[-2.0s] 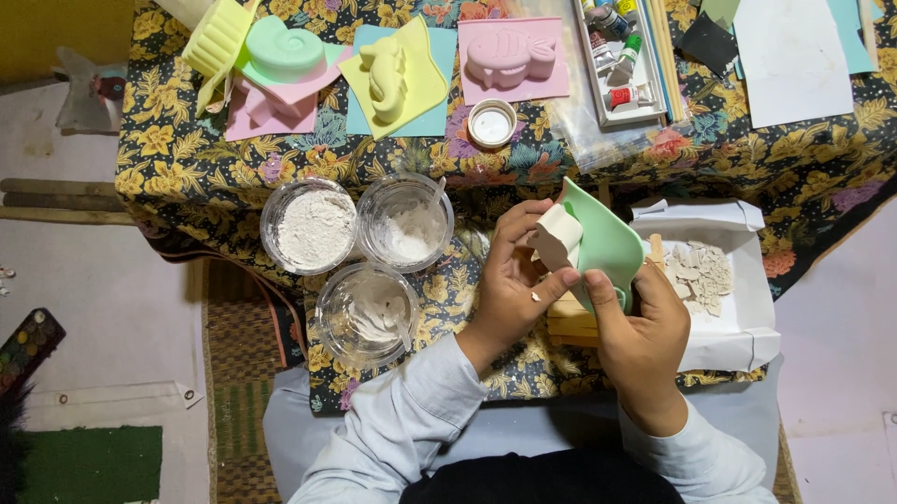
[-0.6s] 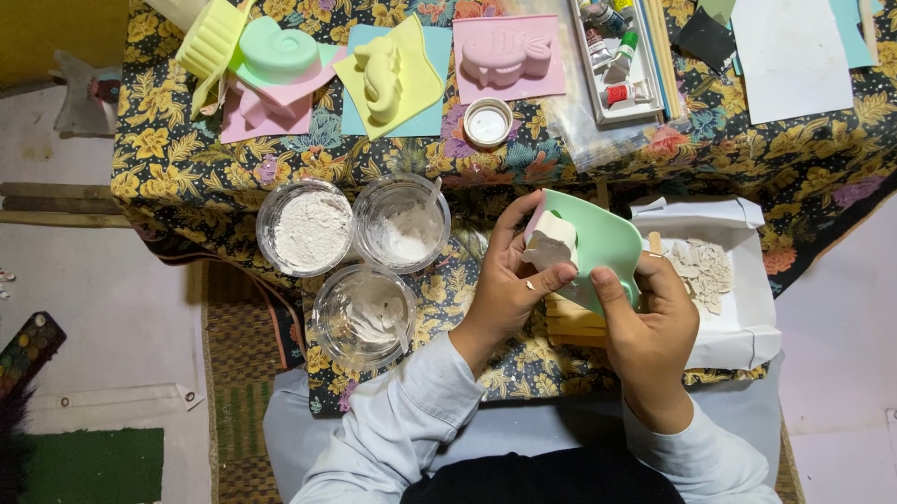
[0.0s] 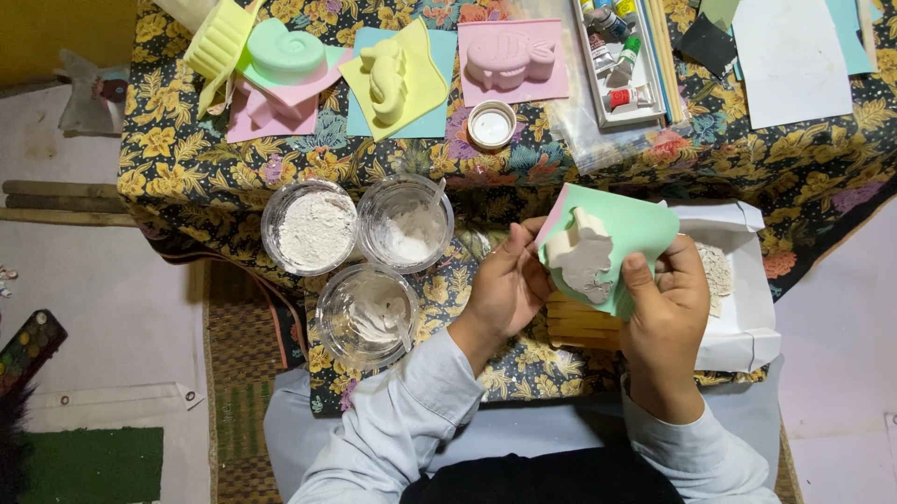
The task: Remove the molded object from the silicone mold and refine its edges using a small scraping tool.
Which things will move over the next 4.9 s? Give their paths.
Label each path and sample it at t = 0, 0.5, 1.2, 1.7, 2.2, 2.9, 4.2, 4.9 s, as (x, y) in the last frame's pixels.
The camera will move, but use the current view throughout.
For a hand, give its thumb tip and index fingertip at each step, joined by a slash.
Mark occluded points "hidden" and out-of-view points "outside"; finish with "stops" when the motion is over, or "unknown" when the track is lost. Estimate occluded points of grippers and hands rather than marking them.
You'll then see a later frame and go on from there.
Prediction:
green silicone mold with pink edge: (617, 238) (608, 258) (597, 259) (575, 246) (548, 253) (549, 246) (542, 223) (536, 222)
white plaster dolphin figure: (582, 256) (569, 269) (564, 279) (568, 260) (589, 262) (595, 262) (593, 238) (590, 243)
left hand: (511, 227)/(558, 219) (530, 233)/(540, 249) (530, 229)/(540, 244) (516, 229)/(528, 240) (514, 247)/(525, 270) (512, 250)/(526, 270) (516, 262)/(511, 271) (504, 259)/(501, 269)
right hand: (636, 251)/(640, 237) (627, 255)/(622, 257) (617, 256)/(615, 273) (624, 241)/(652, 204) (562, 301)/(617, 218) (577, 294)/(620, 225) (586, 257)/(612, 218) (578, 262)/(606, 218)

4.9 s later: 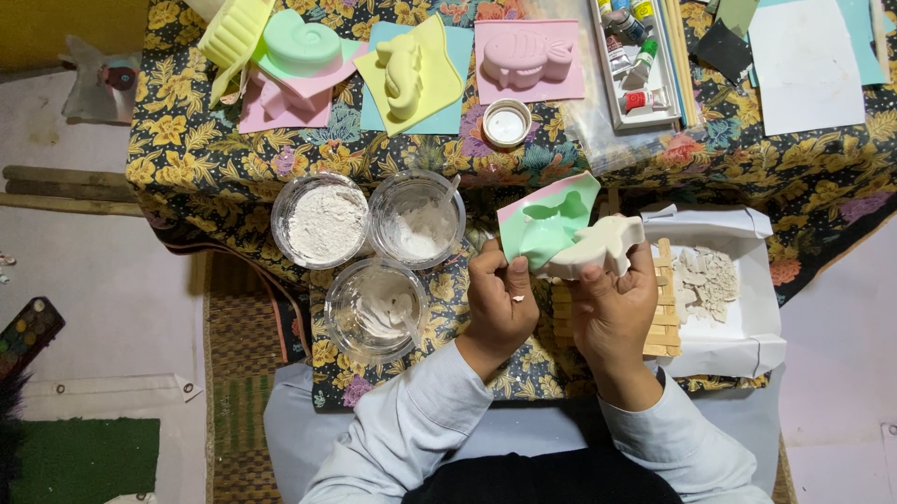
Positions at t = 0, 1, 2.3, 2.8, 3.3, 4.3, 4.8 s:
green silicone mold with pink edge: (548, 223) (541, 223) (546, 231) (550, 228) (558, 228) (578, 216) (571, 211)
white plaster dolphin figure: (600, 245) (587, 249) (589, 263) (588, 260) (600, 254) (611, 252) (608, 240)
left hand: (515, 258)/(512, 268) (512, 256)/(509, 266) (512, 267)/(507, 272) (515, 261)/(510, 266) (527, 264)/(519, 270) (546, 247)/(545, 244) (545, 243)/(547, 248)
right hand: (587, 264)/(616, 221) (585, 262)/(606, 217) (591, 292)/(599, 231) (591, 286)/(601, 226) (605, 282)/(613, 219) (604, 283)/(619, 216) (614, 261)/(615, 212)

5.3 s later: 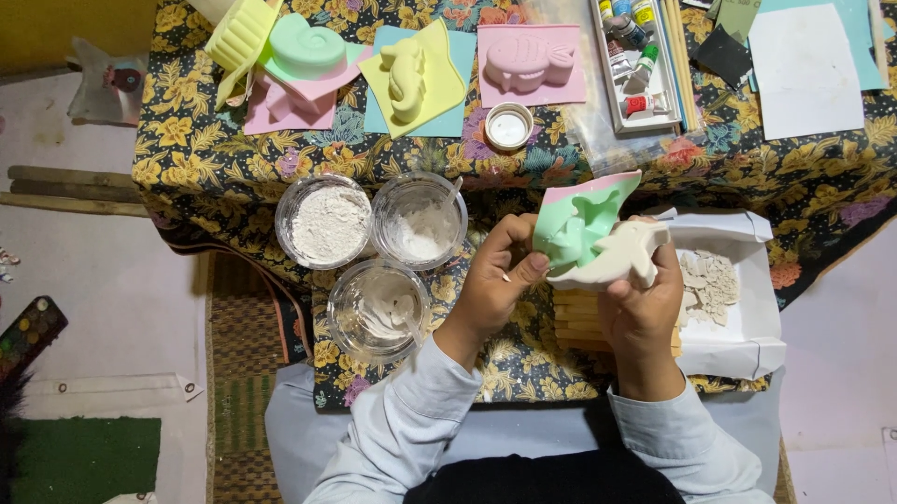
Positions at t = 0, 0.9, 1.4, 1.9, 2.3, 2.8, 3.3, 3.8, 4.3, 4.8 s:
white plaster dolphin figure: (619, 256) (629, 230) (619, 231) (606, 232) (599, 233) (601, 237) (600, 238) stops
left hand: (547, 255)/(534, 260) (580, 279)/(566, 276) (561, 259)/(550, 259) (539, 239)/(532, 240) (534, 237)/(527, 239) (533, 234)/(524, 239) stops
right hand: (614, 284)/(636, 220) (615, 247)/(621, 206) (599, 244)/(610, 210) (583, 243)/(603, 206) (578, 243)/(602, 203) (584, 245)/(601, 212) (585, 247)/(601, 214) (586, 250)/(601, 218) (590, 254)/(604, 225) (591, 261)/(606, 232)

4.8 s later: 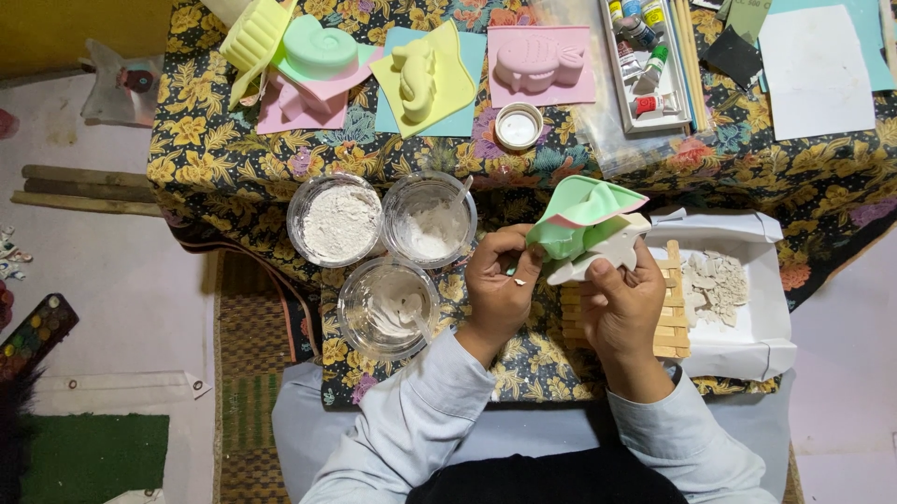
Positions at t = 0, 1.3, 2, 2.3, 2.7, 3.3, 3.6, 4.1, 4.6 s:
green silicone mold with pink edge: (580, 216) (573, 220) (570, 224) (565, 227) (564, 228) (551, 239) (552, 241) (558, 241) (564, 246)
left hand: (538, 243)/(527, 248) (530, 239)/(519, 245) (527, 239)/(516, 247) (520, 241)/(513, 249) (526, 248)/(519, 250) (545, 254)/(541, 244) (540, 258)/(538, 254) (561, 267)/(546, 250) (564, 270)/(545, 261)

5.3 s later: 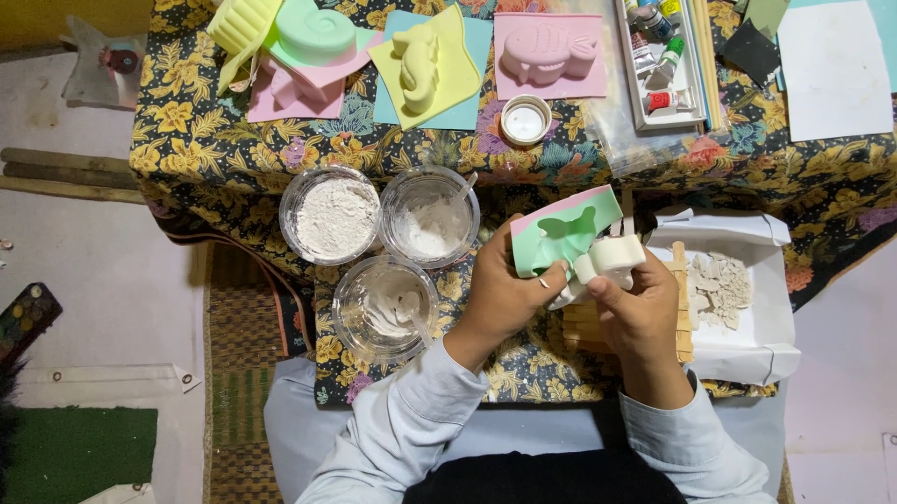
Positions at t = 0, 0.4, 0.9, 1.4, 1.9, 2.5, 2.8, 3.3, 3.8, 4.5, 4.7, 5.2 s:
green silicone mold with pink edge: (562, 232) (560, 232) (558, 230) (556, 227) (561, 228) (562, 231) (551, 235) (535, 217) (546, 224) (573, 228) (573, 227) (561, 215)
white plaster dolphin figure: (605, 262) (606, 266) (605, 269) (618, 272) (638, 269) (654, 279) (660, 281) (550, 283) hidden hidden hidden (529, 327)
left hand: (563, 269)/(552, 247) (563, 266)/(548, 235) (556, 257)/(540, 235) (568, 257)/(546, 227) (570, 258)/(544, 240) (559, 276)/(546, 209) (535, 275)/(508, 225) (523, 247)/(497, 195) (515, 251)/(506, 194) (573, 271)/(541, 225) (577, 274)/(545, 229) (555, 248)/(525, 208)
right hand: (592, 282)/(605, 253) (594, 287)/(609, 252) (606, 285)/(610, 251) (643, 263)/(613, 242) (672, 237)/(612, 229) (681, 261)/(644, 234) (677, 265)/(654, 233) (518, 284)/(537, 237) (499, 297)/(508, 271) (579, 258)/(583, 237) (578, 254)/(585, 243) (609, 244)/(616, 240)

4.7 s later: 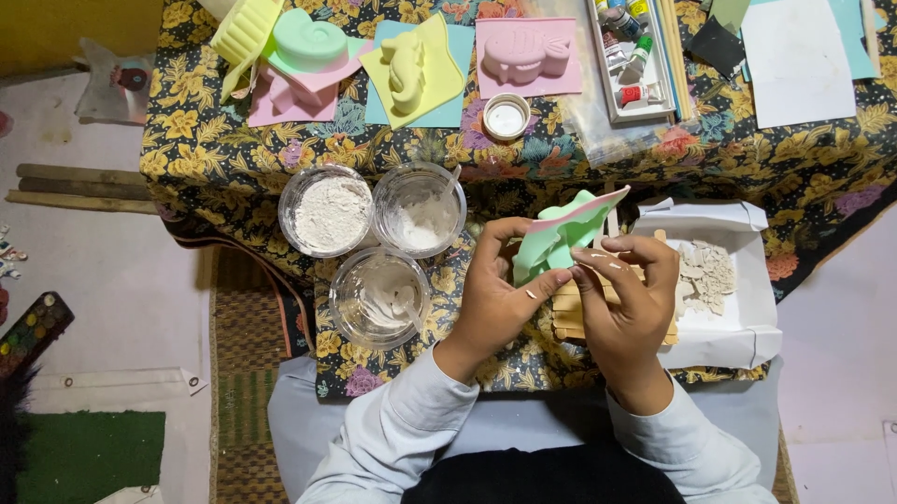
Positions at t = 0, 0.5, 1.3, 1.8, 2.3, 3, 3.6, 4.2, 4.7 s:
green silicone mold with pink edge: (565, 234) (552, 222) (562, 242) (570, 249) (661, 232) (735, 262) (445, 111) outside outside
left hand: (570, 280)/(537, 236) (547, 254)/(518, 216) (548, 255)/(533, 217) (529, 247)/(530, 218) (612, 245)/(621, 225) (682, 259)/(695, 252) (418, 152)/(388, 127) (305, 27)/(318, 21) (399, 365)/(417, 344)
right hand: (571, 260)/(577, 248) (601, 249)/(607, 246) (570, 248)/(575, 251) (713, 236)/(715, 239) (754, 243)/(770, 195) (772, 307)/(771, 248) (687, 294)/(705, 242) (676, 304)/(676, 276) (677, 303)/(666, 274)

